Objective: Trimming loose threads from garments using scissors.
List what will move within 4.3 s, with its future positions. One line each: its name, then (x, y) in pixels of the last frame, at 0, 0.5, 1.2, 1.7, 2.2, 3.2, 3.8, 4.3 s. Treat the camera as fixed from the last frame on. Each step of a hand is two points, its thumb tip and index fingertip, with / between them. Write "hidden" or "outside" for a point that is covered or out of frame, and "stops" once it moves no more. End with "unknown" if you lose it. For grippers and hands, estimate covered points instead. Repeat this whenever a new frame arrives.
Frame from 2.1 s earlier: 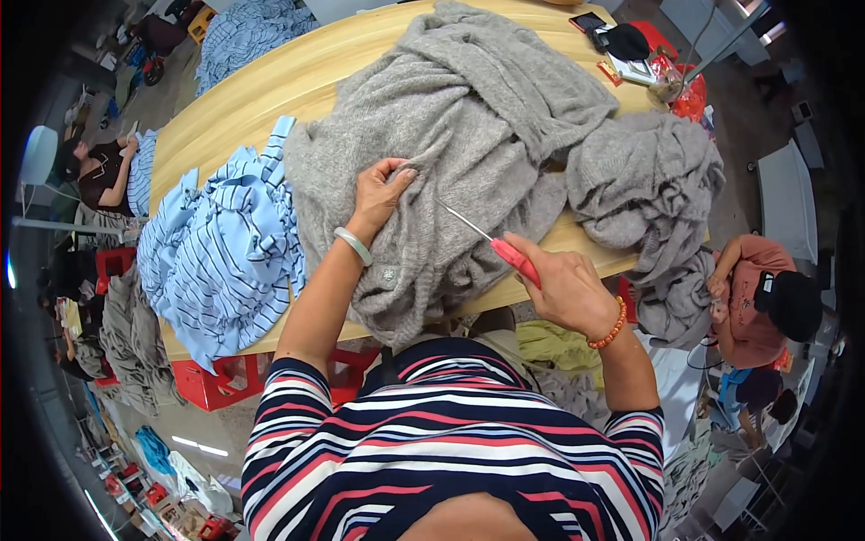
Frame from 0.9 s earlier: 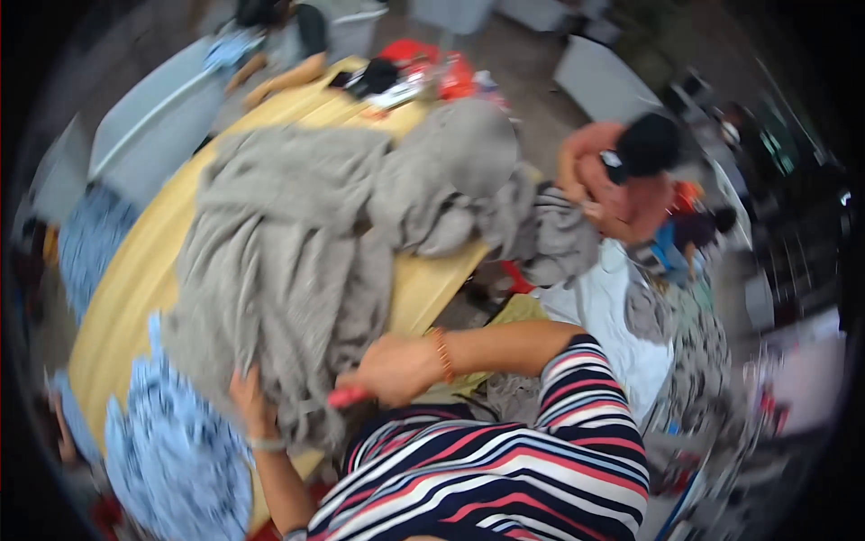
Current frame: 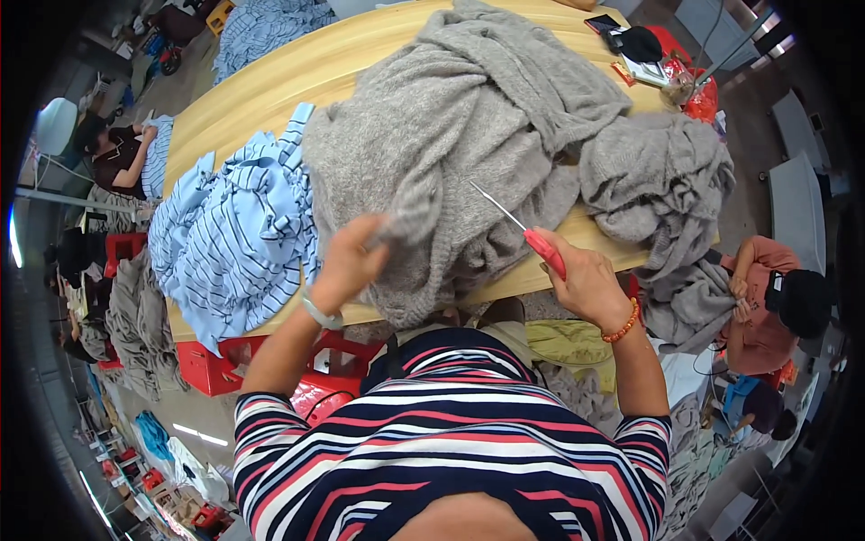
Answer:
red-handled tool with long metal tip: (541, 246) (542, 213) (479, 150) (563, 182) (546, 199) (597, 284) (587, 263) (570, 223)
grey knit cardigan: (412, 189) (396, 179) (389, 175) (404, 185) (433, 169) (469, 169) (437, 159) (443, 161)
left hand: (386, 246)/(386, 210) (297, 250)/(299, 205) (272, 171)/(266, 160) (501, 296)/(512, 250) (392, 160)/(377, 131) (500, 201)/(473, 161) (499, 137)/(473, 125) (498, 185)/(500, 179)
right hand: (551, 265)/(542, 229) (552, 232)/(539, 196) (504, 166)/(483, 144) (569, 199)/(558, 167) (563, 229)/(549, 193) (595, 302)/(602, 271) (590, 280)/(592, 243) (583, 243)/(577, 212)

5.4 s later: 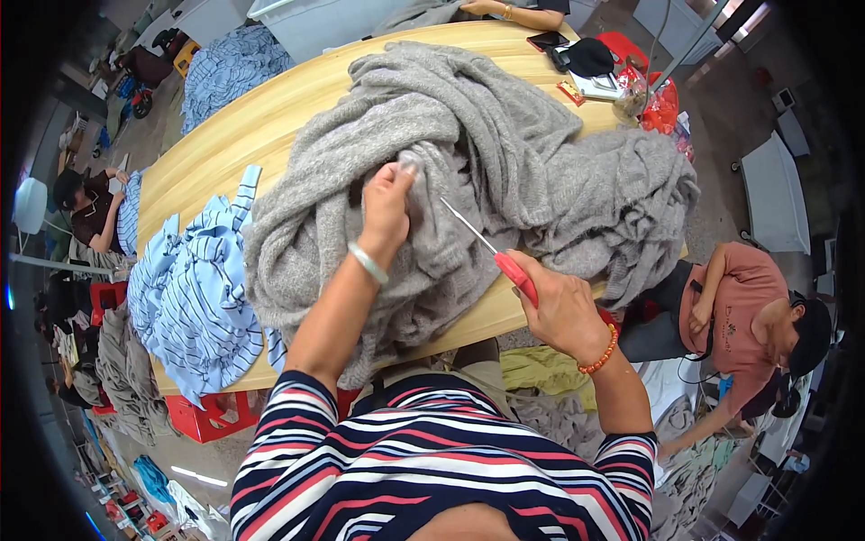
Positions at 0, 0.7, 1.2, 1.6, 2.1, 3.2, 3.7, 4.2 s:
red-handled tool with long metal tip: (512, 270) (485, 253) (477, 273) (467, 292) (474, 295) (593, 303) (520, 317) (463, 322)
grey knit cardigan: (365, 223) (376, 217) (406, 173) (414, 166) (373, 198) (390, 178) (402, 177) (388, 179)
left hand: (412, 168)/(416, 169) (394, 201)/(404, 194) (388, 194)/(396, 188) (396, 187)/(401, 180) (372, 185)/(383, 175) (383, 191)/(392, 183) (390, 184)/(398, 177) (392, 186)/(400, 183)
right hand: (523, 289)/(518, 253) (504, 292)/(499, 268) (495, 310)/(496, 292) (487, 324)/(489, 307) (487, 337)/(488, 315) (582, 309)/(589, 295) (523, 340)/(527, 318) (482, 346)/(480, 319)

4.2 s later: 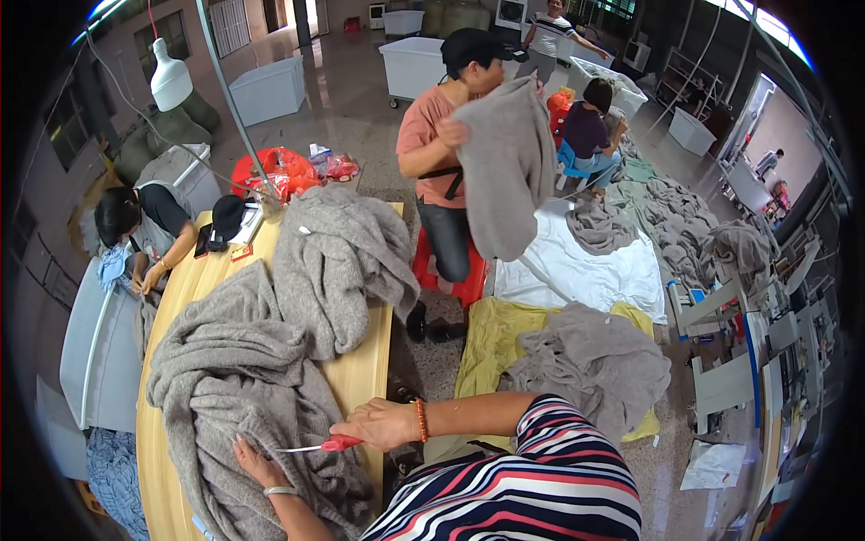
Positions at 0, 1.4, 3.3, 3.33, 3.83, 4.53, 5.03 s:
red-handled tool with long metal tip: (338, 444) (348, 406) (354, 247) (352, 248) (307, 278) (251, 387) (259, 360)
grey knit cardigan: (250, 433) (271, 473) (336, 251) stops
grey knit cardigan: hidden hidden (235, 392) (238, 399) (212, 371) (255, 444) (227, 477)
left hand: (238, 436)/(241, 429) (307, 516)/(287, 508) (191, 386)/(167, 406) (189, 397)/(172, 419) (135, 422)/(137, 408) (207, 523)/(201, 527) (298, 513)/(290, 507)
right hand: (366, 437)/(343, 429) (364, 412)/(336, 402) (364, 250)/(349, 231) (364, 250)/(349, 231) (328, 279)/(313, 262) (281, 384)/(259, 367) (273, 365)/(249, 358)

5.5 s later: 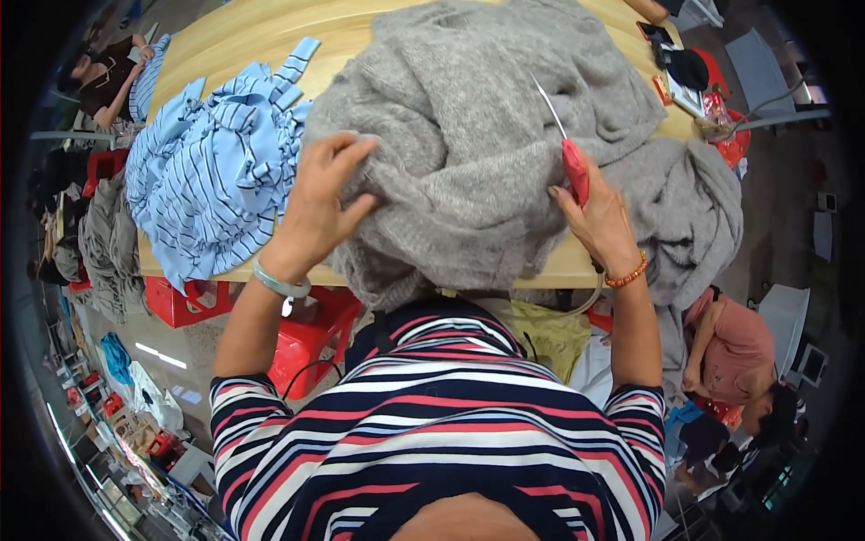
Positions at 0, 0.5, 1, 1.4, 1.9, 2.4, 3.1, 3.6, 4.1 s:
red-handled tool with long metal tip: (574, 165) (555, 206) (575, 202) (576, 182) (560, 151) (611, 37) (579, 152) (612, 209) (604, 253)
grey knit cardigan: (453, 162) (427, 149) (468, 134) (434, 132) (437, 109) (498, 136) (455, 152) (470, 189) (458, 147)
left hand: (364, 195)/(371, 143) (262, 48)/(259, 27) (387, 172)/(414, 144) (292, 175)/(294, 164) outside (553, 201)/(531, 139) (518, 197)/(496, 141) (462, 274)/(449, 253) (482, 147)/(475, 121)
right hand: (560, 187)/(574, 146) (544, 227)/(553, 180) (567, 220)/(575, 181) (563, 201)/(575, 161) (546, 181)/(557, 136) outside (572, 174)/(576, 165) (611, 228)/(601, 193) (604, 266)/(598, 229)

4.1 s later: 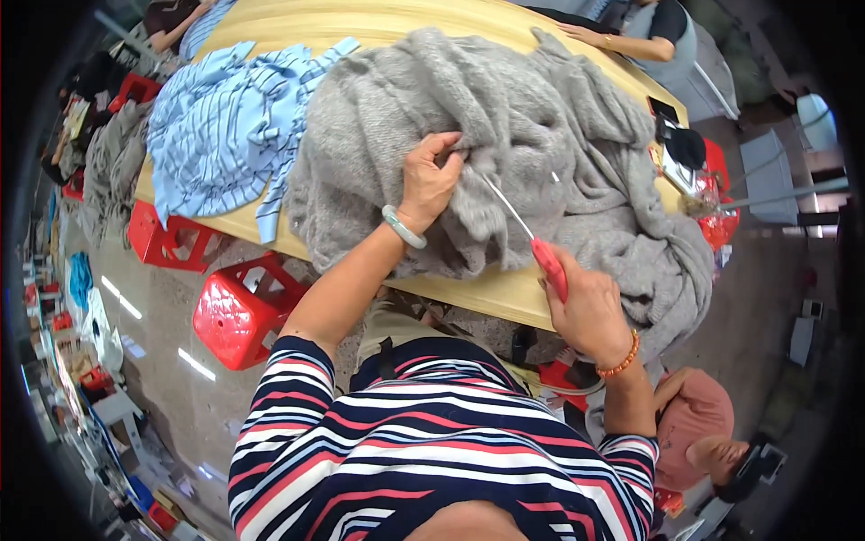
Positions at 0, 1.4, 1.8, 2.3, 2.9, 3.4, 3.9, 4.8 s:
red-handled tool with long metal tip: (549, 264) (547, 233) (587, 229) (603, 251) (619, 228) (502, 263) (510, 236) (461, 221)
grey knit cardigan: (439, 149) (431, 152) (430, 154) (433, 147) (352, 59) (406, 140) (420, 137) (426, 140)
left hand: (460, 154)/(460, 130) (474, 102)/(474, 100) outside (533, 218)/(550, 216) (239, 1)/outside (413, 165)/(401, 126) (425, 194)/(416, 129) (361, 155)/(348, 140)
right hand: (548, 277)/(547, 240) (556, 258)/(553, 221) (584, 250)/(587, 219) (595, 270)/(606, 247) (611, 242)/(621, 210) (511, 279)/(499, 240) (526, 258)/(516, 226) (476, 244)/(459, 197)

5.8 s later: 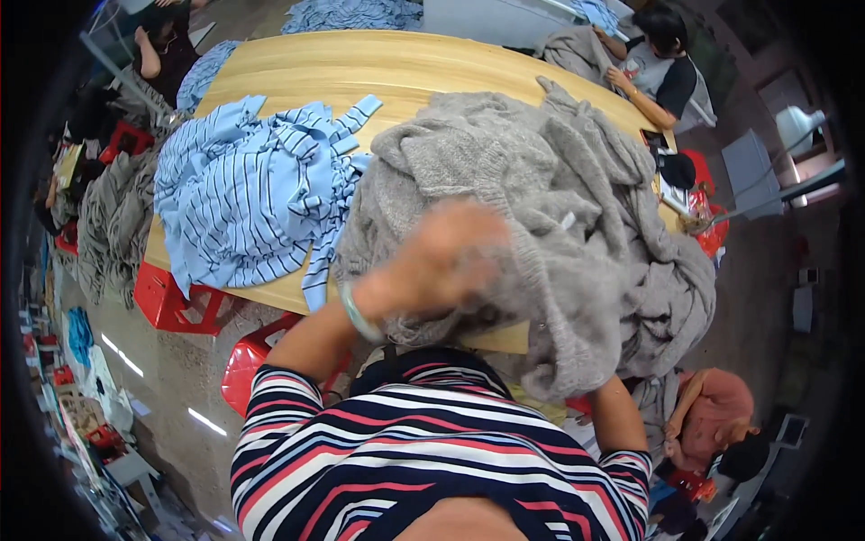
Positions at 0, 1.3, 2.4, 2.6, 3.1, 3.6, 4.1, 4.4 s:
red-handled tool with long metal tip: hidden (691, 316) (681, 315) (677, 300) (592, 263) (595, 288) (593, 300) (584, 316)
grey knit cardigan: (514, 243) (670, 300) (660, 298) stops
grey knit cardigan: (595, 156) (595, 156) (637, 113) (565, 130) (493, 187) (459, 198) (443, 210) (450, 200)
left hand: (490, 270)/(503, 239) (657, 250)/(681, 233) (622, 69)/(632, 53) (489, 121)/(505, 94) (509, 261)/(529, 195) (345, 210)/(355, 195) (401, 212)/(413, 186) (437, 271)/(425, 241)
right hand: (535, 309)/(542, 258) (683, 322)/(690, 315) (673, 318)/(686, 306) (669, 306)/(681, 286) (587, 278)/(594, 241) (588, 302)/(598, 265) (590, 313)/(593, 279) (584, 329)/(585, 296)

